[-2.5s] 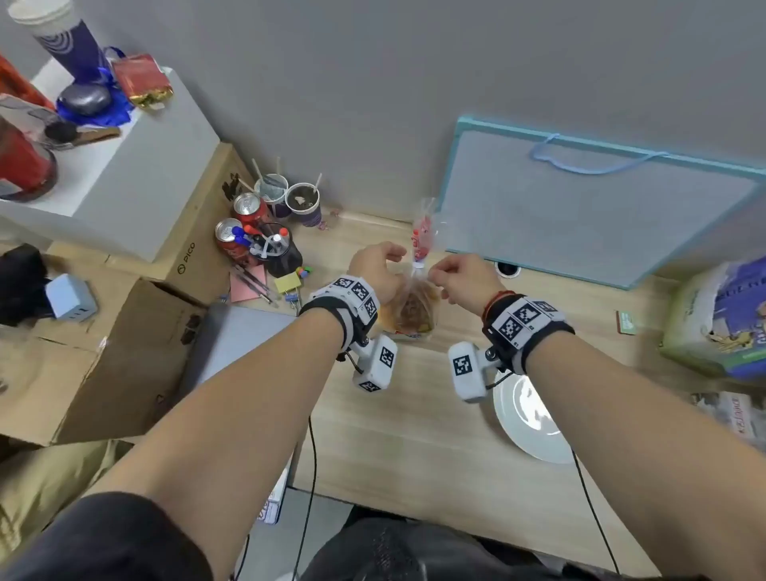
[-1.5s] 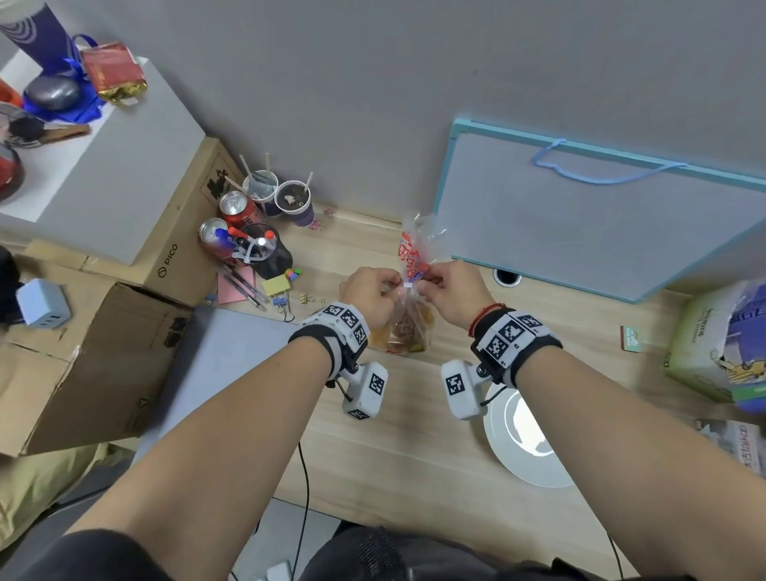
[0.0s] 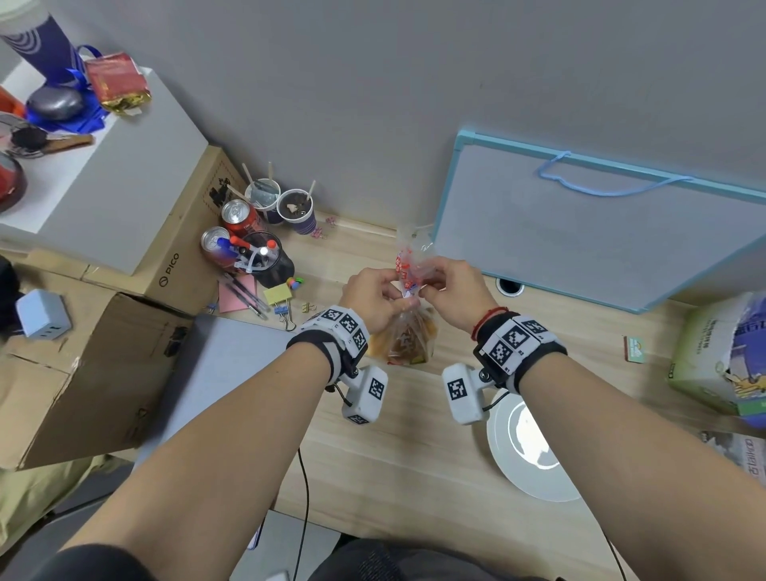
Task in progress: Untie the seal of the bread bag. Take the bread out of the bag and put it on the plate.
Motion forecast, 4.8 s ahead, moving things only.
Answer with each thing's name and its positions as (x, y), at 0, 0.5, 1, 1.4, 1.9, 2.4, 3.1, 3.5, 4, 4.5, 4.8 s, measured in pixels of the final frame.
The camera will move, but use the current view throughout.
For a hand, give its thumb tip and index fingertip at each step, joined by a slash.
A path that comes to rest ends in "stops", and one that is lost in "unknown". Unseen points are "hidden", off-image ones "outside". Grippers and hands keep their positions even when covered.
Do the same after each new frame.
clear printed bread bag: (408, 314) (408, 315) (408, 315) (402, 306) (405, 303) (427, 334) (429, 333) (444, 317) (443, 315) stops
small white bag tie: (407, 291) (410, 289) (350, 383) (298, 464) stops
stack of white bread slices: (408, 337) (406, 336) (406, 337) (400, 329) (404, 326) (428, 353) (434, 359) (432, 333) (432, 317) (436, 314) (438, 307)
left hand: (420, 300)/(417, 281) (410, 292)/(407, 291) (407, 284)/(407, 284) (380, 277)/(381, 284) (411, 254)/(387, 251) (375, 276)/(363, 255) (400, 315)/(388, 291) (391, 322)/(413, 265) (410, 334)/(423, 251) (411, 332)/(427, 255) (415, 320)/(430, 243)
right hand: (425, 290)/(410, 274) (410, 278)/(414, 279) (406, 288)/(419, 282) (431, 293)/(430, 294) (432, 256)/(441, 269) (484, 323)/(493, 335) (443, 330)/(456, 331) (535, 256)/(527, 249) (440, 331)/(453, 304) (447, 319)/(456, 315) (443, 313)/(459, 314)

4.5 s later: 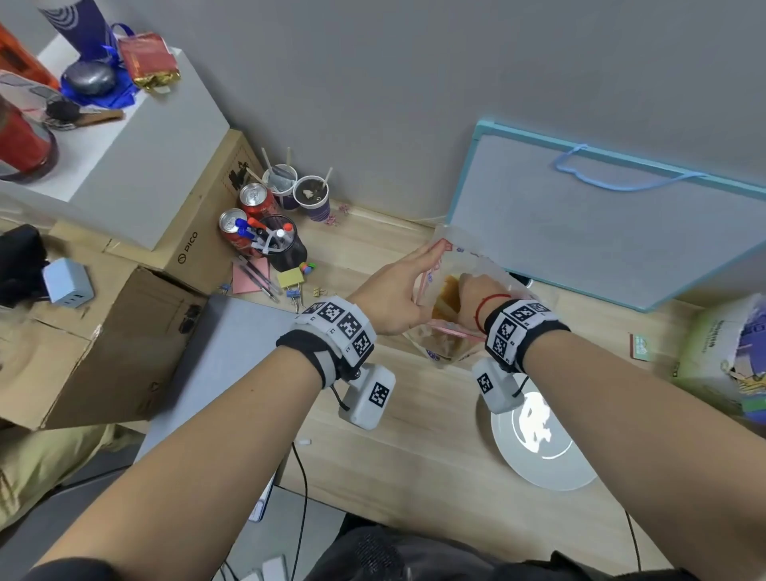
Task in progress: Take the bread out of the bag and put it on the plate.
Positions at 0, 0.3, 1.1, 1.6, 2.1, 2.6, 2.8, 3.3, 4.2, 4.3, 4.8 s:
clear printed bread bag: (452, 302) (454, 298) (475, 309) (478, 292) stops
stack of white bread slices: (448, 300) (451, 292) (610, 266) (743, 398) (586, 401) (571, 405) (569, 407) (574, 402) (571, 412) (573, 417) (567, 426)
left hand: (424, 313)/(443, 239) (428, 302)/(446, 228) (480, 233)/(478, 213) (680, 358)/(631, 387) (570, 397)/(530, 375) (549, 408)/(522, 382) (546, 410)/(520, 387) (574, 420)/(528, 381) (555, 422)/(520, 392) (551, 419)/(533, 409) (530, 428)/(514, 414)
right hand: (457, 305)/(467, 301) (455, 299)/(470, 300) (625, 253)/(631, 242) (737, 378)/(743, 378) (602, 412)/(597, 397) (585, 414)/(593, 397) (585, 419)/(592, 404) (586, 416)/(595, 405) (592, 423)/(605, 409) (593, 426)/(605, 412) (591, 439)/(602, 424)

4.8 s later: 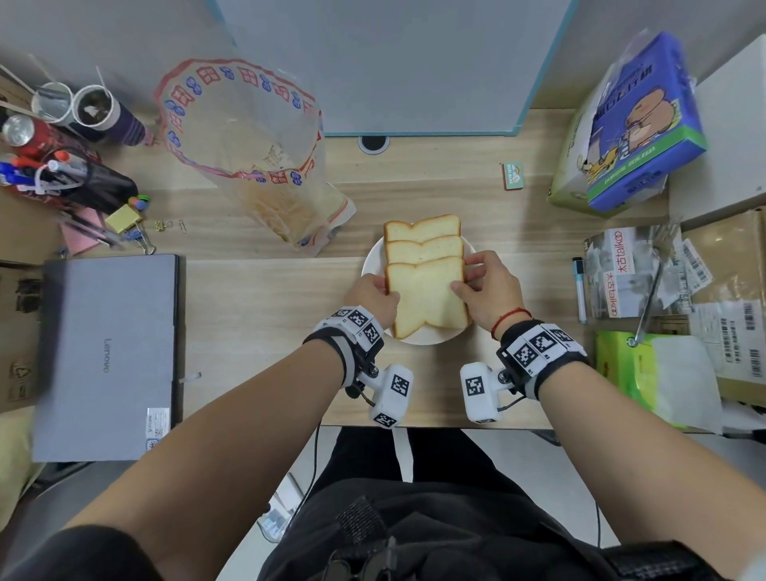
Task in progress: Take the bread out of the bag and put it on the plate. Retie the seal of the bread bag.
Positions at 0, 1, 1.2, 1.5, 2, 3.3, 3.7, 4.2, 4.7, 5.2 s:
clear printed bread bag: (256, 156) (256, 156) (263, 162) (226, 175) (197, 213) (118, 219) (120, 229) (178, 226) (189, 244) (189, 252)
stack of white bread slices: (425, 278) (412, 246) stops
left hand: (396, 293)/(385, 285) (357, 265)/(336, 251) (303, 237)/(236, 222) (277, 218)/(204, 172) (224, 195)/(228, 194) (120, 167)/(123, 209) (105, 162)/(118, 213) (138, 202)/(131, 207) (183, 391)/(189, 370) (177, 356)/(194, 346)
right hand: (456, 284)/(467, 265) (418, 251)/(435, 231) (330, 229)/(361, 180) (241, 171)/(238, 159) (168, 174)/(174, 151) (128, 273)/(165, 230) (137, 253)/(169, 221) (188, 224)/(199, 231) (187, 238)/(205, 237) (197, 255)/(204, 258)

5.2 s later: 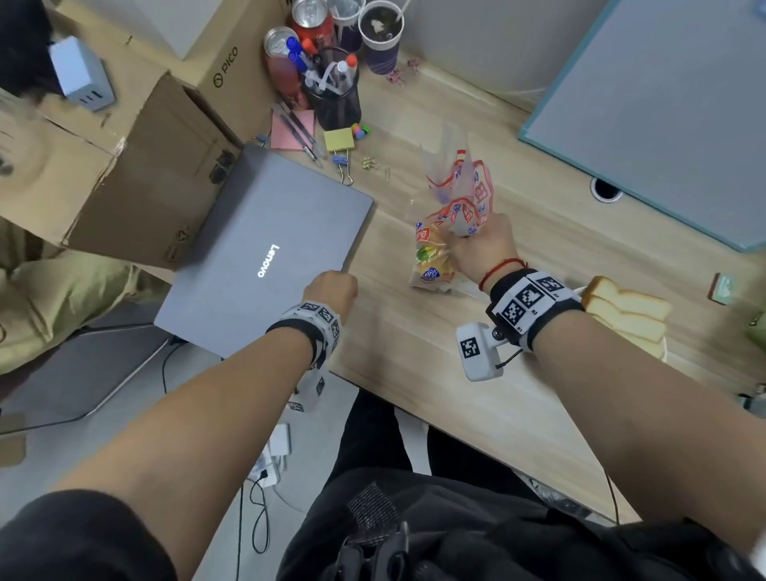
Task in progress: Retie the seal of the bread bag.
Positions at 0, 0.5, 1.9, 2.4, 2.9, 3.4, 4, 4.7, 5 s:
clear printed bread bag: (449, 222) (486, 213) (473, 173) (470, 182) (478, 200) (451, 176) (439, 199) (436, 195) (458, 204)
small white bag tie: hidden hidden hidden hidden hidden hidden hidden (485, 199) (512, 168)
left hand: (338, 297)/(349, 293) (460, 256)/(465, 225) (493, 186)/(476, 195) (494, 178)/(479, 178) (501, 149)/(504, 163) (466, 142)/(441, 150) (450, 171)/(441, 176) (454, 187)/(449, 185) (475, 195)/(473, 192)
right hand: (441, 224)/(445, 230) (463, 214)/(465, 216) (488, 199)/(492, 197) (463, 222)/(485, 191) (463, 239)/(483, 184) (458, 242)/(489, 205) (428, 296)/(438, 301) (452, 226)/(460, 221) (483, 186)/(486, 183)

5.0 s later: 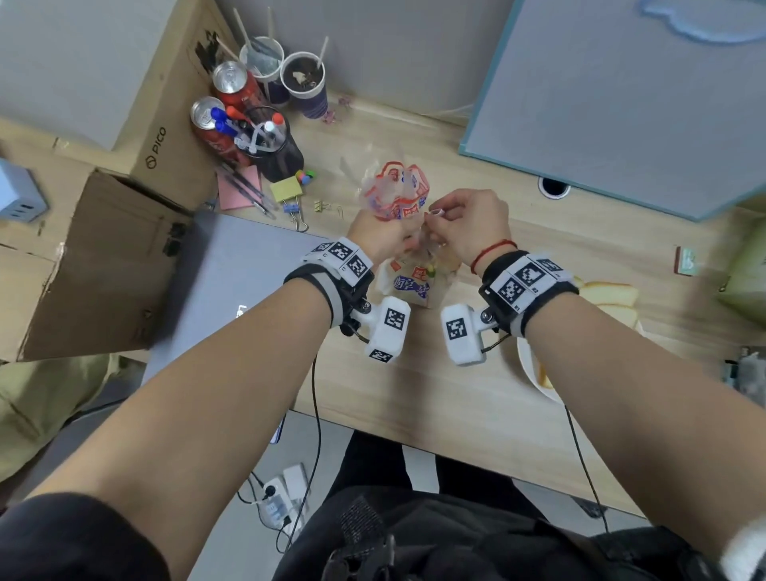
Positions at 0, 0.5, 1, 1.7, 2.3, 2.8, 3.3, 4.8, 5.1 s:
small white bag tie: (434, 212) (430, 217) (425, 218) (430, 222) (418, 227) (422, 222) (414, 228) stops
left hand: (421, 225)/(419, 223) (423, 221)/(418, 210) (428, 226)/(424, 218) (429, 220)/(415, 217) (436, 217)/(421, 221) (436, 209)/(408, 210) (423, 218)/(410, 215) (419, 222)/(412, 209) (409, 234)/(408, 215)
right hand: (427, 216)/(429, 212) (421, 219)/(421, 211) (424, 216)/(415, 223) (438, 210)/(440, 210) (425, 226)/(420, 221) (421, 224)/(417, 224) (421, 220)/(419, 213) (419, 224)/(427, 207) (416, 226)/(427, 209)

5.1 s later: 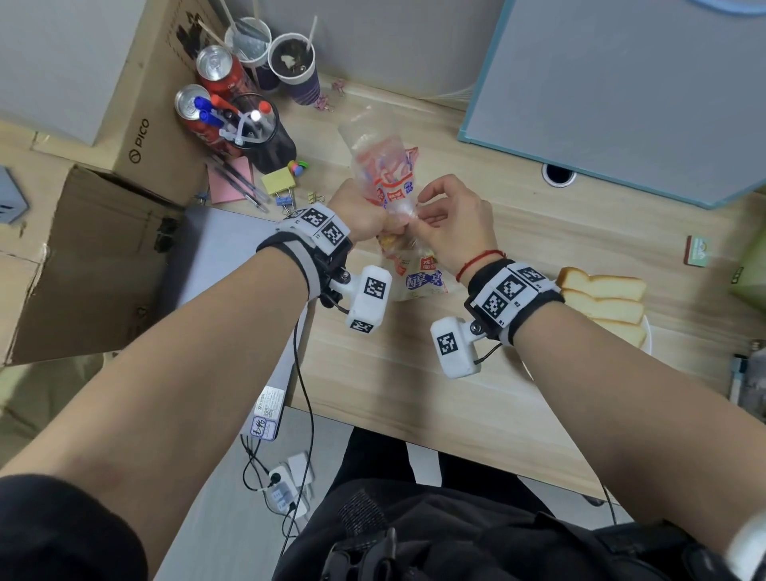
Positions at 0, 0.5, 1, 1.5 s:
clear printed bread bag: (402, 222) (407, 227) (404, 215) (406, 140)
left hand: (404, 229)/(403, 209) (419, 227)/(411, 214) (406, 211)/(406, 199) (396, 148)/(401, 135)
right hand: (411, 220)/(422, 202) (414, 231)/(426, 209) (421, 214)/(426, 195) (402, 176)/(420, 134)

